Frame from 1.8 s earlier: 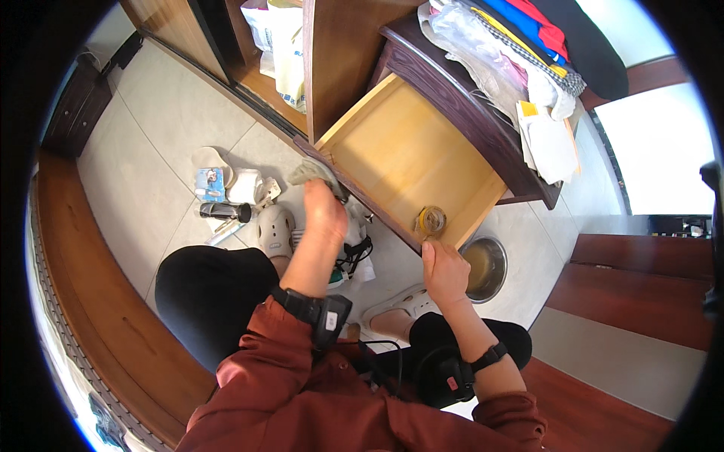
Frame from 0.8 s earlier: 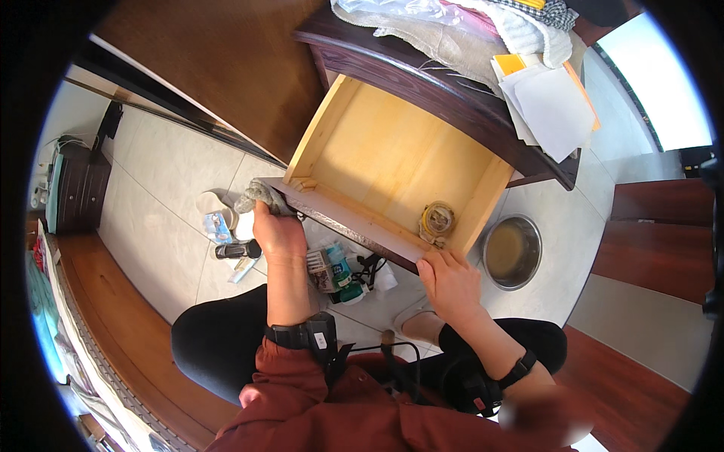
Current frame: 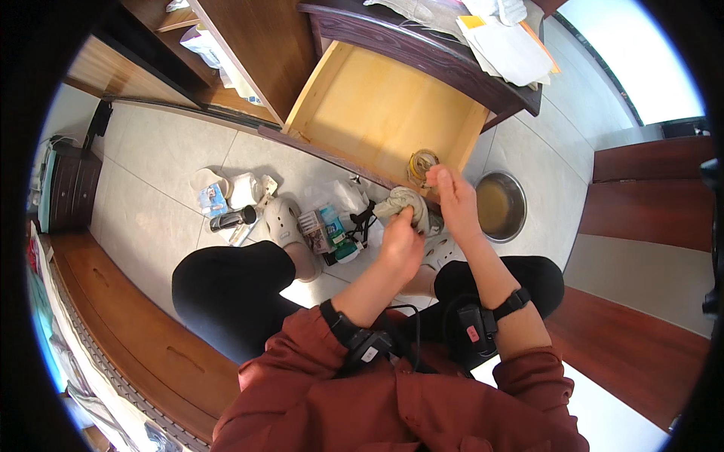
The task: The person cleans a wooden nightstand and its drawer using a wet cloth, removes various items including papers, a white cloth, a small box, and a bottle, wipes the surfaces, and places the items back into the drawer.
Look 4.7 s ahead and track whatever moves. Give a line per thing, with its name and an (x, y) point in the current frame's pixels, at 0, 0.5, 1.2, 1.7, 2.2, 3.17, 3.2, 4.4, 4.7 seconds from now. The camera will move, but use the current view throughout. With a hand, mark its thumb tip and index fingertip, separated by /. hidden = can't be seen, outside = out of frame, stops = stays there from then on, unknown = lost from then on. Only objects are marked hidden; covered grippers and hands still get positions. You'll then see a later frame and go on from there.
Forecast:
gray-green cleaning cloth: (403, 206) (405, 206) (409, 206) (351, 155) (279, 125) (493, 135) (498, 132) (481, 113) (501, 129)
left hand: (407, 206)/(415, 196) (415, 190)/(430, 181) (411, 224)/(409, 198) (362, 175)/(355, 159) (277, 136)/(262, 125) (408, 146)/(402, 134) (399, 141)/(392, 128) (372, 149)/(365, 153) (404, 133)/(405, 124)
right hand: (439, 172)/(432, 171) (448, 170)/(436, 174) (464, 163)/(444, 165) (439, 173)/(437, 171) (434, 176)/(434, 176) (506, 138)/(492, 127) (511, 134)/(497, 122) (489, 118)/(483, 104) (519, 126)/(507, 120)

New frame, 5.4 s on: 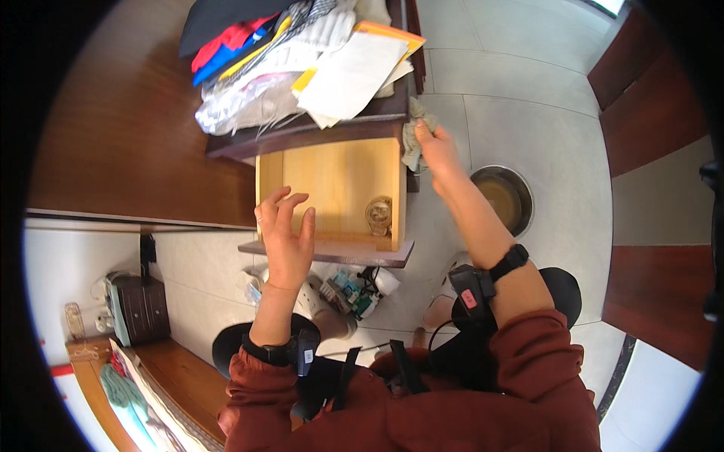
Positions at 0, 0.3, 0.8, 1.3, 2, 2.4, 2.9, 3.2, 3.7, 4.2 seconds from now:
gray-green cleaning cloth: (416, 136) (443, 167) (401, 173) (382, 159) (356, 241) (366, 135) (340, 204) (357, 189) (338, 192) (340, 200)
stack of white and yellow papers: (354, 75) (354, 75) (368, 71) (362, 94) (333, 203) (333, 98) (283, 191) (327, 199) (320, 206) (317, 208)
left hand: (310, 212)/(304, 197) (297, 215)/(288, 200) (345, 74)/(320, 61) (353, 96)/(322, 90) (311, 187)/(302, 160) (304, 99)/(295, 81) (219, 238)/(227, 225) (188, 266)/(196, 248) (177, 277)/(184, 259) (179, 273)/(184, 258)
right hand: (419, 124)/(411, 128) (453, 149)/(438, 140) (405, 124)/(395, 129) (390, 119)/(396, 109) (345, 193)/(346, 157) (344, 93)/(346, 75) (304, 175)/(317, 166) (333, 177)/(333, 172) (315, 190)/(310, 173) (315, 197)/(308, 179)

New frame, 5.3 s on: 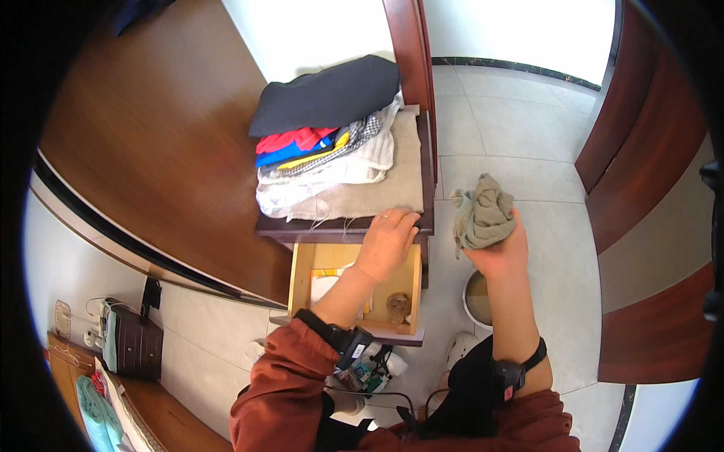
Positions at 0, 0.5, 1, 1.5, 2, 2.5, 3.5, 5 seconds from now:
gray-green cleaning cloth: (483, 215) (478, 210) (398, 169) (394, 145) (354, 206) (357, 201) (299, 227) (420, 147)
beige fabric mat: (382, 190) (382, 148) (369, 133) (371, 135) (380, 133) (387, 154) (384, 179) (377, 204)
left hand: (415, 233)/(414, 216) (392, 181)/(385, 152) (352, 163)/(354, 133) (345, 158)/(350, 126) (345, 155)/(358, 128) (314, 209)/(309, 189) (306, 181)/(307, 174) (403, 235)/(397, 207)
right hand: (503, 203)/(490, 190) (505, 193)/(490, 181) (403, 175)/(404, 160) (386, 143)/(397, 131) (358, 226)/(358, 204) (352, 217)/(365, 192) (300, 238)/(291, 221) (417, 148)/(428, 137)

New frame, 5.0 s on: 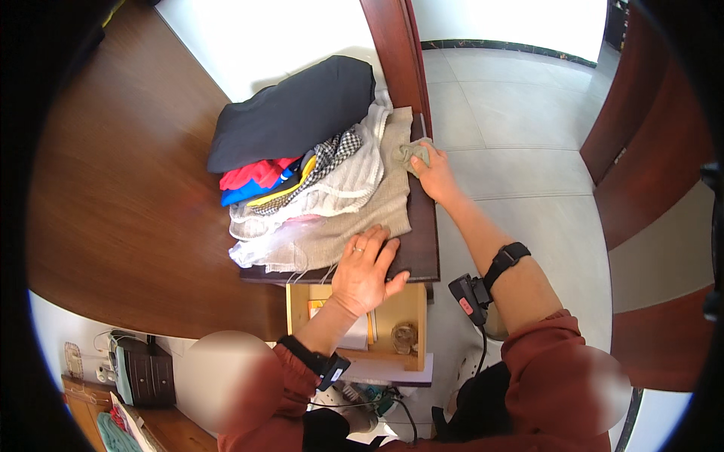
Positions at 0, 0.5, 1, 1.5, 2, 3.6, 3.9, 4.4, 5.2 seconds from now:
gray-green cleaning cloth: (415, 156) (413, 127) (426, 219) (191, 257) (103, 148) hidden (66, 223) (157, 144) (187, 298)
beige fabric mat: (371, 217) (369, 222) (392, 211) stops
left hand: (402, 274)/(393, 242) (408, 278)/(392, 252) (411, 277)/(401, 251) (94, 331)/(79, 319) (97, 273)/(82, 264) (93, 280)/(112, 254) (86, 290)/(109, 251) (87, 303)/(107, 268) (165, 382)/(170, 364)
right hand: (411, 159)/(423, 143) (408, 127)/(419, 117) (423, 232)/(430, 206) (212, 286)/(188, 223) (95, 157)/(106, 138) unknown

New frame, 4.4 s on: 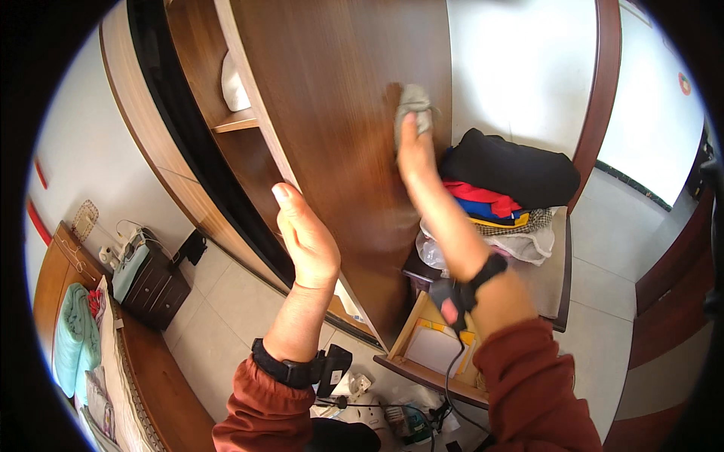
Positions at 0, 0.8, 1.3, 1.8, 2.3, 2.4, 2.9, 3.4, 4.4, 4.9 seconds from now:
gray-green cleaning cloth: (413, 111) (375, 261) (357, 288) (517, 330) (519, 337) (514, 340) (519, 338) (518, 335) (427, 367) (440, 369)
banded deck of cards: hidden (394, 421) (394, 421) (394, 421) (394, 421) (394, 421) (394, 421) (386, 417) (421, 407) (410, 404)
left hand: (275, 184)/(313, 171) (262, 329)/(283, 313) (223, 347)/(233, 339) (274, 335)/(276, 329) (338, 389)/(333, 381) (327, 392)/(322, 385) (372, 408)/(367, 407) (400, 426)/(377, 422) (406, 377)/(438, 387) (415, 379)/(439, 390)
right hand: (402, 119)/(416, 111) (353, 287)/(375, 250) (355, 305)/(368, 273) (521, 328)/(519, 309) (533, 323)/(521, 309) (527, 325)/(515, 312) (528, 328)/(521, 315) (528, 329)/(517, 321) (422, 385)/(426, 358) (433, 389)/(429, 359)

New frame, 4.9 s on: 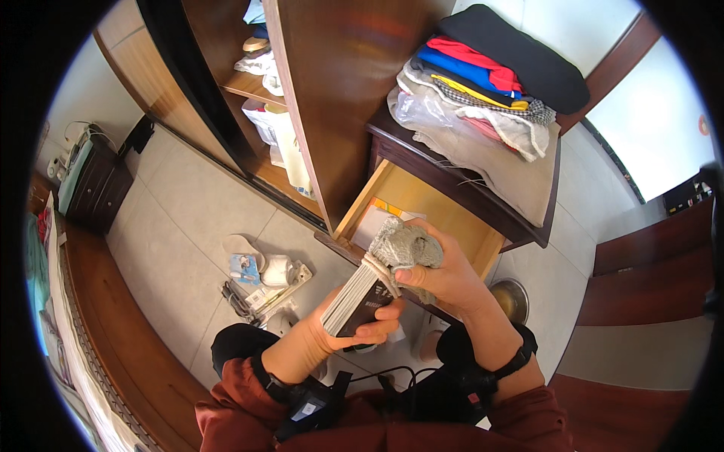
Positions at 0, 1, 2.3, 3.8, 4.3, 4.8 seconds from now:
gray-green cleaning cloth: (406, 249) (383, 241) (421, 234) (404, 228) (405, 244) (417, 242)
banded deck of cards: (360, 297) (373, 299) (364, 255) (393, 263) (357, 256) (355, 244)
left hand: (369, 262)/(400, 282) (351, 291)/(328, 282) (349, 227)/(373, 236) (375, 268)/(362, 242) (414, 282)/(347, 206) (378, 276)/(345, 225)
right hand: (396, 277)/(391, 234) (377, 266)/(385, 239) (405, 244)/(416, 214) (399, 231)/(399, 223) (413, 216)/(387, 219) (430, 223)/(398, 223)

